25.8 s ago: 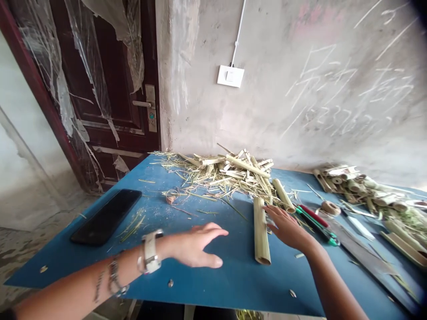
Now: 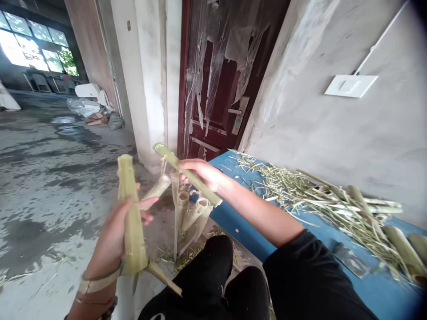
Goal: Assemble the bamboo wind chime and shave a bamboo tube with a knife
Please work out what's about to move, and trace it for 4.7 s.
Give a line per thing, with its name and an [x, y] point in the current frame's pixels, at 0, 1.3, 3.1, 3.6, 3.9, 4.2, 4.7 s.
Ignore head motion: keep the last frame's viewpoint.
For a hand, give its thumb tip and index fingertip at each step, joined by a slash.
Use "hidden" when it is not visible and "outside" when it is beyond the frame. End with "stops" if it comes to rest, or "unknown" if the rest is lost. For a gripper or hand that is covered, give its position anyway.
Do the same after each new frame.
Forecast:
bamboo wind chime: [133, 227] hidden hidden hidden hidden [130, 222] [133, 206]
bamboo wind chime: [185, 196] hidden hidden hidden hidden [150, 223] [151, 211]
bamboo wind chime: hidden [345, 188] [355, 147] [321, 132] [226, 146] [164, 184] [162, 189]
right hand: [177, 166]/[177, 166] [346, 193]/[341, 190] [356, 122]/[364, 122] [314, 100]/[311, 108] [224, 124]/[226, 126] [151, 186]/[149, 179] [152, 192]/[150, 187]

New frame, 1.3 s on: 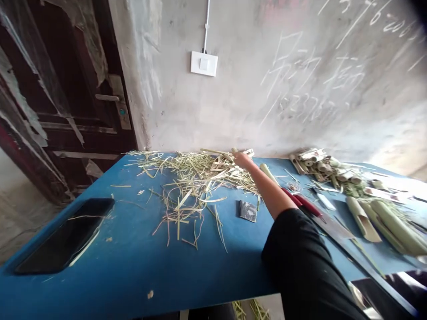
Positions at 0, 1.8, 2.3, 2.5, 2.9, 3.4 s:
bamboo wind chime: [230, 160] [221, 131] [159, 134] hidden hidden hidden
right hand: [232, 164]/[229, 163] [212, 103]/[217, 103] [104, 60]/[105, 82] unknown

